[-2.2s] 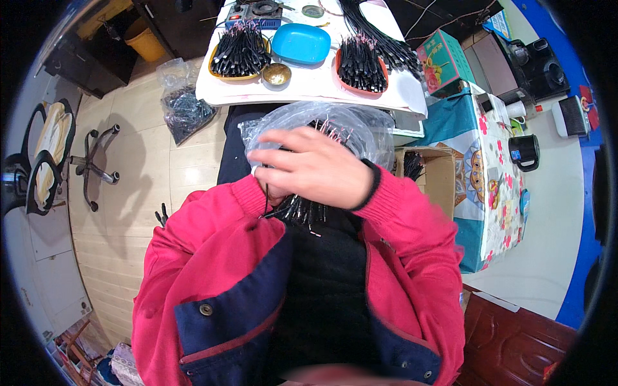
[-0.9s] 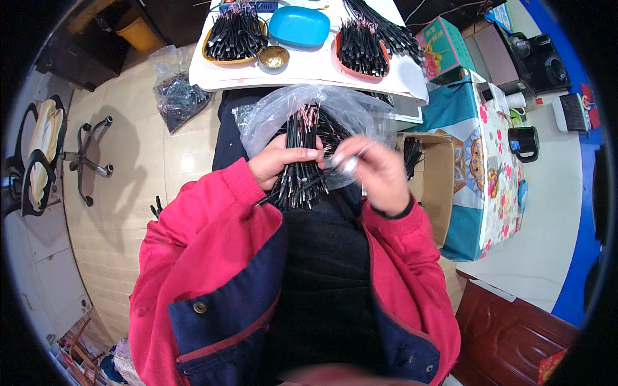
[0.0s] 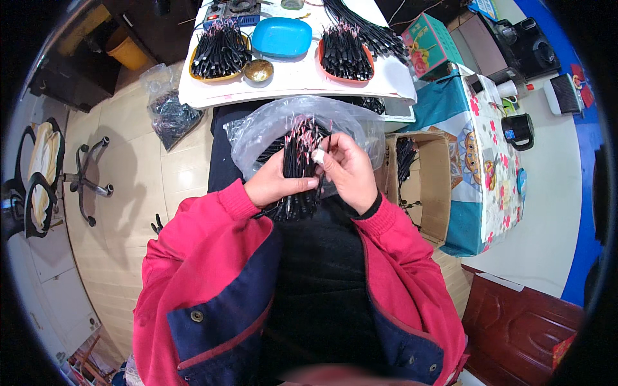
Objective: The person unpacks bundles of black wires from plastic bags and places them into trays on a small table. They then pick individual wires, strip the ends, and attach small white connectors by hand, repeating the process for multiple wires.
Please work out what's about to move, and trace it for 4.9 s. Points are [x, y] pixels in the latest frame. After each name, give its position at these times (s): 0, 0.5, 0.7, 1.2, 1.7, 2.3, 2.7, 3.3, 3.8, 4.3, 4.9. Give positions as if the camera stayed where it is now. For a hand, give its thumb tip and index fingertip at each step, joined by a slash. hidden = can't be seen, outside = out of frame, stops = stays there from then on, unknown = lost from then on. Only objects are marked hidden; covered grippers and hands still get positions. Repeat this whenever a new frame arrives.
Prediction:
bundle of black wires with pink tips: [299, 169] [298, 167] [310, 171] [311, 180] [313, 181] [314, 182] [329, 171] [335, 154] [329, 146] [330, 146] [332, 158]
left hand: [318, 185]/[322, 163] [313, 182]/[304, 138] [323, 194]/[308, 132] [307, 174]/[309, 150] [282, 142]/[280, 137] [280, 166]/[272, 162] [267, 140]/[291, 139] [292, 129]/[321, 136] [284, 122]/[308, 113] [282, 124]/[308, 116] [302, 145]/[301, 140]
right hand: [316, 154]/[321, 151] [305, 175]/[308, 141] [298, 186]/[301, 148] [307, 165]/[304, 151] [308, 168]/[305, 153] [320, 160]/[315, 156] [340, 146]/[347, 130] [336, 144]/[345, 128] [331, 134]/[338, 114] [337, 136]/[341, 126] [345, 131]/[338, 127]

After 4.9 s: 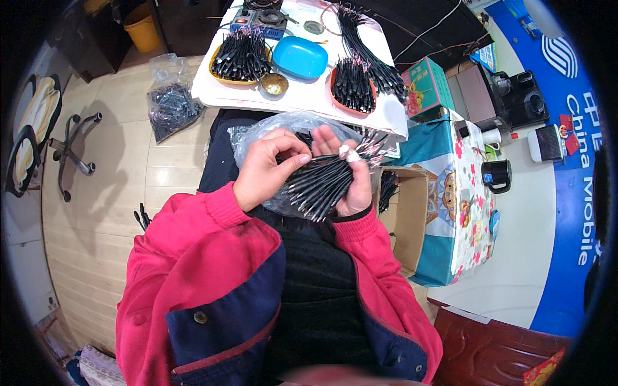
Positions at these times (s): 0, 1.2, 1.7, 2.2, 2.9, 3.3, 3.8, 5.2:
bundle of black wires with pink tips: [333, 177] [324, 177] [354, 53] [329, 58] [305, 67] [305, 63] [303, 64] [303, 59]
left hand: [307, 160]/[307, 155] [297, 149]/[316, 151] [290, 64]/[293, 62] [302, 81]/[300, 82] [304, 45]/[292, 40] [301, 51]/[302, 50] [298, 55]/[298, 52] [300, 100]/[309, 73]
right hand: [349, 154]/[343, 150] [317, 165]/[328, 158] [345, 28]/[345, 33] [317, 42]/[318, 47] [288, 52]/[297, 63] [322, 40]/[312, 52] [320, 44]/[304, 54] [342, 115]/[340, 122]

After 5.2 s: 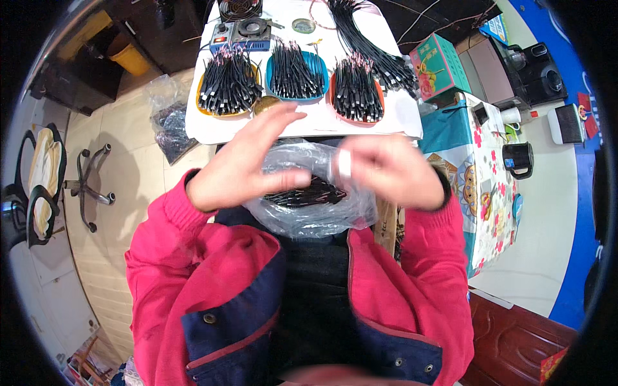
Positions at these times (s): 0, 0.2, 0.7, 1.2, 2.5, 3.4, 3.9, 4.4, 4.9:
bundle of black wires with pink tips: hidden [306, 190] [299, 189] [297, 192] [291, 192] [338, 211] [309, 226] stops
clear plastic bag of wires: [307, 191] [309, 200] [329, 223] [322, 219] [321, 221] [335, 229] stops
left hand: [294, 140]/[299, 105] [308, 140]/[291, 154] [333, 184]/[318, 216] [308, 188]/[310, 215] [270, 187]/[280, 210] [330, 182]/[347, 223] [307, 177]/[331, 192] [313, 193]/[318, 205] [315, 223]/[332, 220]
right hand: [342, 153]/[341, 158] [337, 196]/[328, 184] [309, 181]/[309, 160] [308, 179]/[307, 156] [309, 187]/[301, 161] [342, 219]/[329, 202] [324, 237]/[298, 216] [327, 220]/[312, 216] [322, 176]/[298, 179]

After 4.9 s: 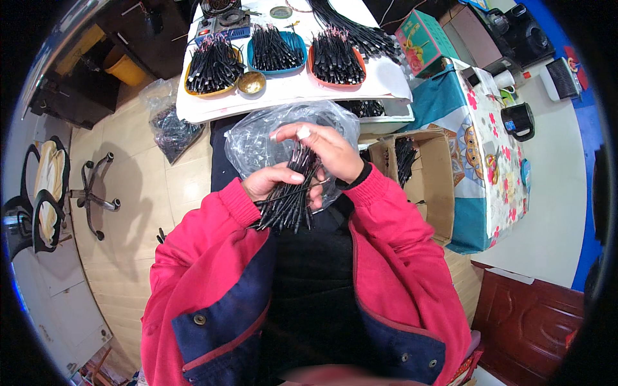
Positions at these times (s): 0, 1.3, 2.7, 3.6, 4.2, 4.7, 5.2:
bundle of black wires with pink tips: [293, 188] [295, 183] [282, 173] [274, 174] [254, 161] [273, 169] [259, 154]
left hand: [301, 180]/[322, 179] [310, 190]/[320, 185] [292, 146]/[301, 146] [287, 152]/[297, 150] [252, 128]/[256, 140] [286, 145]/[295, 149] [251, 118]/[256, 130]
right hand: [305, 132]/[283, 141] [370, 129]/[376, 120] [296, 140]/[298, 150] [293, 171]/[294, 173] [301, 201]/[296, 194] [290, 147]/[290, 143] [267, 212]/[269, 203]

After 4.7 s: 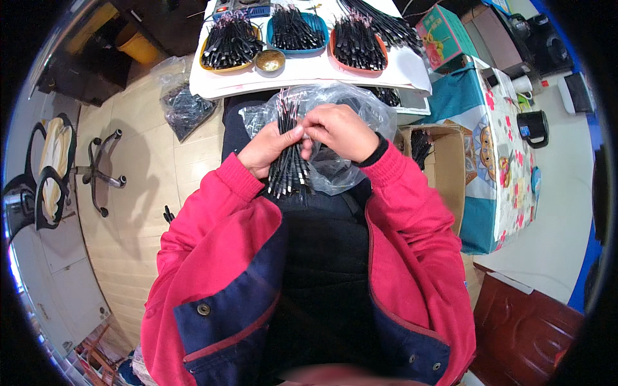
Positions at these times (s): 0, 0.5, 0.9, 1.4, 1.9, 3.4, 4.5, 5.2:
bundle of black wires with pink tips: [288, 150] [275, 133] [287, 143] [312, 161] [318, 155] [310, 39] [303, 36] [296, 27]
left hand: [303, 126]/[312, 131] [268, 97]/[273, 109] [283, 105]/[297, 115] [318, 137]/[321, 111] [294, 111]/[317, 110] [300, 16]/[308, 25] [292, 10]/[303, 18] [290, 186]/[323, 119]
right hand: [307, 128]/[307, 124] [278, 194]/[281, 184] [323, 152]/[321, 132] [298, 177]/[300, 139] [307, 155]/[307, 136] [303, 29]/[316, 29] [317, 23]/[315, 32] [364, 173]/[352, 110]

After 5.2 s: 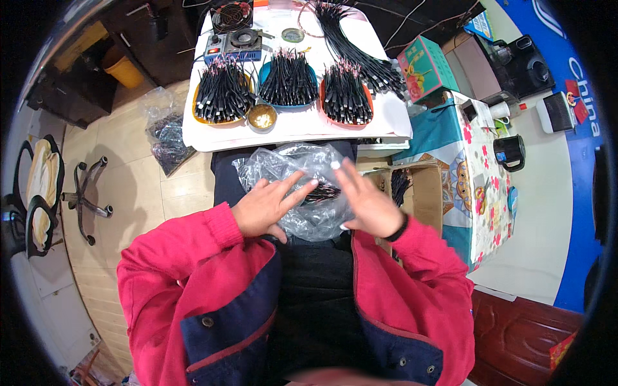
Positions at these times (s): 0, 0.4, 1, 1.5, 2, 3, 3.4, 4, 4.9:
clear plastic bag of wires: [304, 190] [260, 218] [131, 210] [152, 201] [311, 275] [156, 159] [172, 150] [158, 139] [158, 139]
left hand: [283, 237]/[314, 179] [251, 232]/[249, 225] [110, 229]/[113, 221] [137, 217]/[138, 206] [301, 283]/[291, 281] [144, 166]/[147, 165] [182, 153]/[183, 155] [217, 81]/[208, 83] [193, 86]/[200, 75]
right hand: [349, 222]/[340, 167] [287, 248]/[270, 228] [311, 200]/[306, 196] [309, 196]/[304, 194] [367, 281]/[355, 278] [316, 193]/[311, 189] [323, 199]/[319, 192] [325, 209]/[320, 202] [270, 83]/[265, 84]

